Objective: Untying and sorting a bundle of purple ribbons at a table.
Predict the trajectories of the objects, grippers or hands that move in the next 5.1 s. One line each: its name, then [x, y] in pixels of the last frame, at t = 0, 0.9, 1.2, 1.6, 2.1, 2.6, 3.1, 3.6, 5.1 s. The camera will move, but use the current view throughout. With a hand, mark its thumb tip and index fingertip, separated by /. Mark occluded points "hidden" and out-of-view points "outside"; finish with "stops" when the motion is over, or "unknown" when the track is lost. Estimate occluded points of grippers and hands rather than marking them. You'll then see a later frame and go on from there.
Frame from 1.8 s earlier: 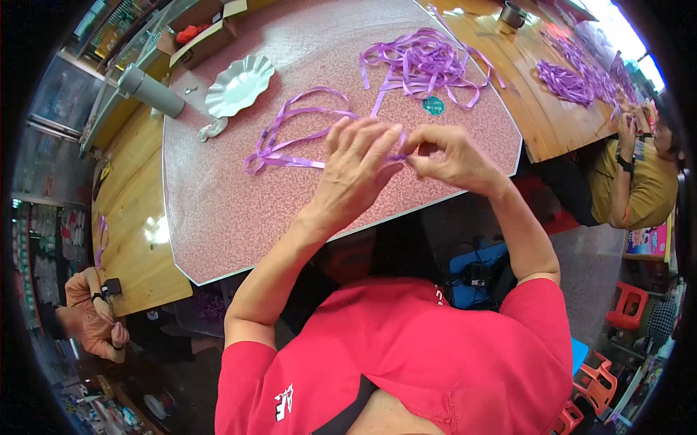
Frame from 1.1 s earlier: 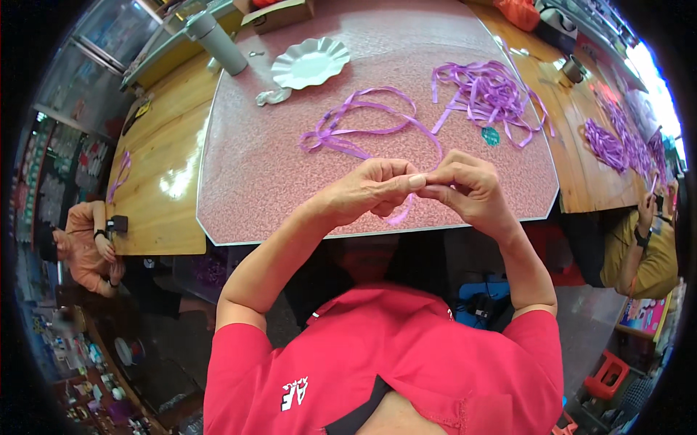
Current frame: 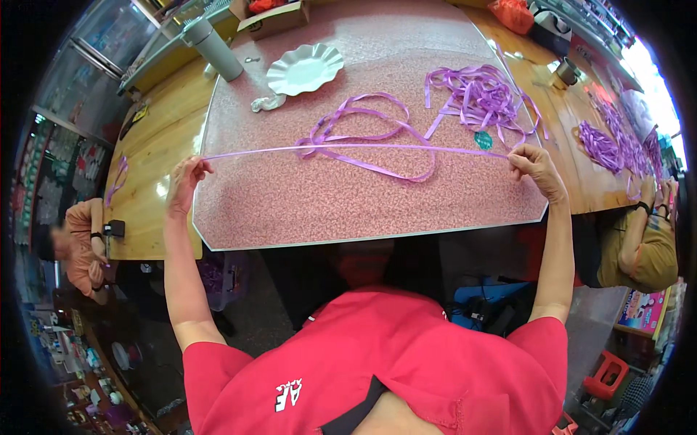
purple ribbon: [359, 146] [429, 163] [412, 161] [432, 153] [433, 149] [404, 133] [426, 169] [393, 157] [402, 156]
left hand: [194, 155]/[199, 165] [390, 156]/[394, 152] [435, 152]/[460, 146] [414, 139]/[443, 131] [393, 131]/[425, 124] [261, 124]/[280, 112] [335, 125]/[356, 128] [396, 167]/[392, 165] [398, 161]/[396, 156]
right hand: [510, 157]/[510, 162] [467, 161]/[464, 146] [442, 166]/[447, 150] [441, 165]/[447, 151] [478, 163]/[479, 148] [565, 166]/[562, 155] [524, 141]/[524, 125] [395, 162]/[392, 150] [408, 162]/[407, 147]

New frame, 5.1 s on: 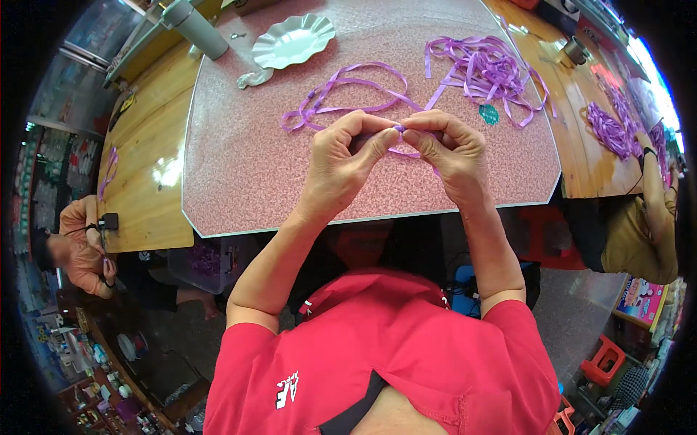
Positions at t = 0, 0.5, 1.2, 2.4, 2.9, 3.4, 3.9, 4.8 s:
right hand: [407, 137]/[405, 120] [413, 133]/[406, 124] [413, 134]/[411, 121] [410, 136]/[407, 123] [407, 132]/[403, 121] [406, 145]/[407, 131] [402, 152]/[406, 140] [411, 151]/[409, 133]

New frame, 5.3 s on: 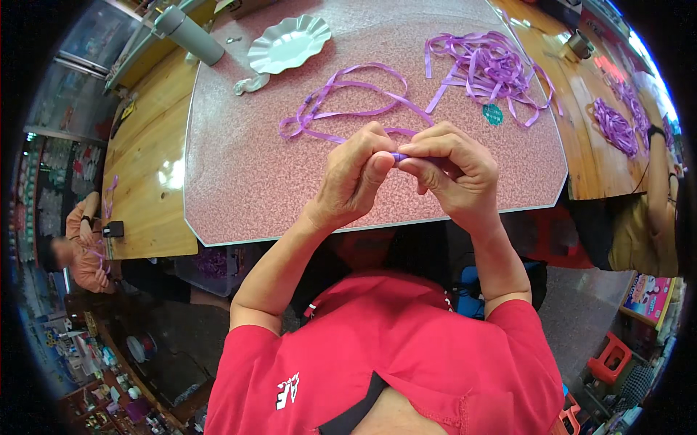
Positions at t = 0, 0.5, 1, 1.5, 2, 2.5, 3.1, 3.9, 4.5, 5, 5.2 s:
purple ribbon: [399, 157] [407, 137] [343, 162] stops
purple ribbon: hidden hidden [440, 95] [440, 95] [434, 103] [441, 87] [442, 86] [447, 85] [440, 89] [418, 96] [412, 99]
left hand: [394, 159]/[393, 157] [400, 150]/[402, 163] [271, 114]/[259, 99] [355, 135]/[351, 107] [358, 141]/[356, 119] [364, 147]/[362, 125] [370, 148]/[363, 126] [320, 64]/[300, 47] [338, 60]/[333, 45] [408, 87]/[415, 110] [401, 94]/[403, 117]
right hand: [406, 167]/[406, 151] [407, 163]/[410, 145] [469, 98]/[465, 88] [455, 86]/[457, 81] [441, 106]/[434, 98] [448, 89]/[451, 85] [450, 90]/[453, 84] [454, 92]/[456, 86] [448, 90]/[450, 90] [426, 102]/[433, 97] [417, 109]/[422, 97]

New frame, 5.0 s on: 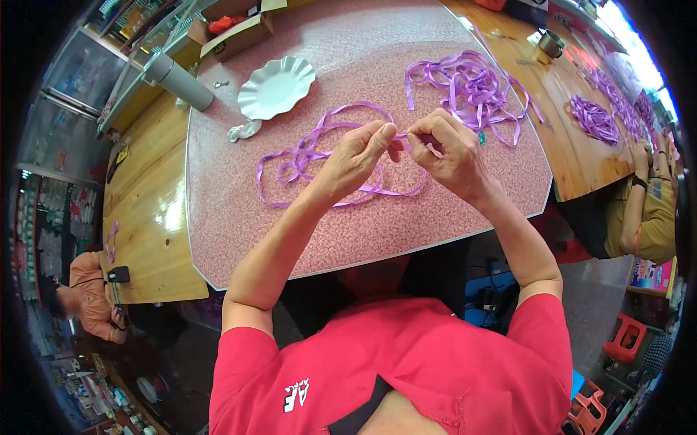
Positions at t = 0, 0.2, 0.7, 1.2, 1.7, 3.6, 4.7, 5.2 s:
purple ribbon: [404, 136] [398, 140] [379, 145] [354, 170] [352, 188] [346, 166] [347, 162] [353, 159]
left hand: [394, 129]/[401, 146] [388, 135]/[391, 155] [373, 152]/[376, 136] [331, 168]/[329, 164] [334, 195]/[329, 194] [350, 183]/[345, 176] [313, 169]/[317, 168] [329, 171]/[333, 168]
right hand: [411, 140]/[418, 135] [404, 149]/[408, 137] [388, 154]/[389, 145] [350, 174]/[346, 161] [353, 184]/[353, 174] [357, 164]/[356, 174] [371, 162]/[369, 154] [369, 151]/[368, 159]

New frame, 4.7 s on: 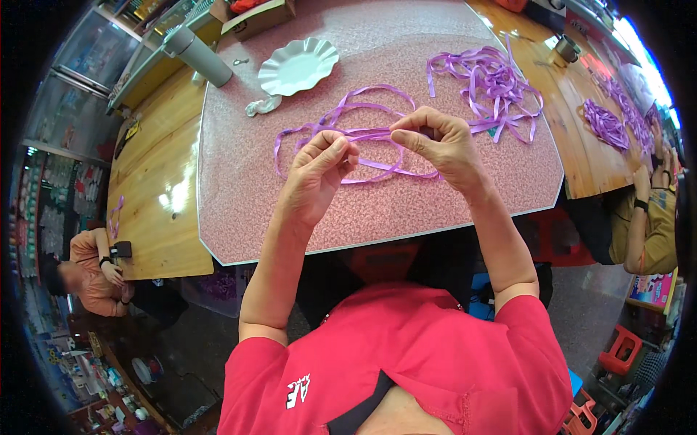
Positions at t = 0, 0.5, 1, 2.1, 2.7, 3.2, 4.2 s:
purple ribbon: [372, 136] [379, 134] [387, 142] [382, 141] [382, 138] stops
left hand: [337, 141]/[341, 141] [354, 144]/[358, 140] [382, 159]/[382, 151] [377, 146]/[375, 134] [382, 144]/[378, 142] [381, 139]/[375, 134] [376, 139]/[375, 132]
right hand: [396, 139]/[394, 132] [394, 128]/[392, 136] [391, 136]/[389, 149] [389, 143]/[392, 139] [392, 138]/[391, 141] [392, 137]/[390, 139] [398, 144]/[397, 133]

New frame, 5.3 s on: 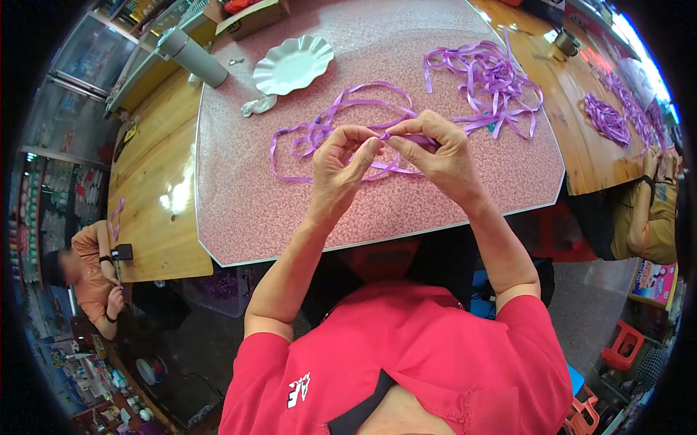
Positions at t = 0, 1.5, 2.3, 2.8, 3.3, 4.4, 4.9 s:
purple ribbon: [384, 137] [376, 181] [390, 171] [476, 110] [420, 127] [357, 151] [353, 151]
left hand: [376, 143]/[374, 134] [362, 190]/[356, 194] [376, 166]/[367, 163] [427, 135]/[431, 124] [304, 147]/[306, 147] [338, 150]/[347, 153] [344, 151]/[353, 154]
right hand: [394, 142]/[393, 133] [391, 177]/[396, 173] [408, 173]/[411, 171] [558, 87]/[542, 79] [558, 120]/[552, 115] [379, 149]/[375, 143] [366, 157]/[359, 148]

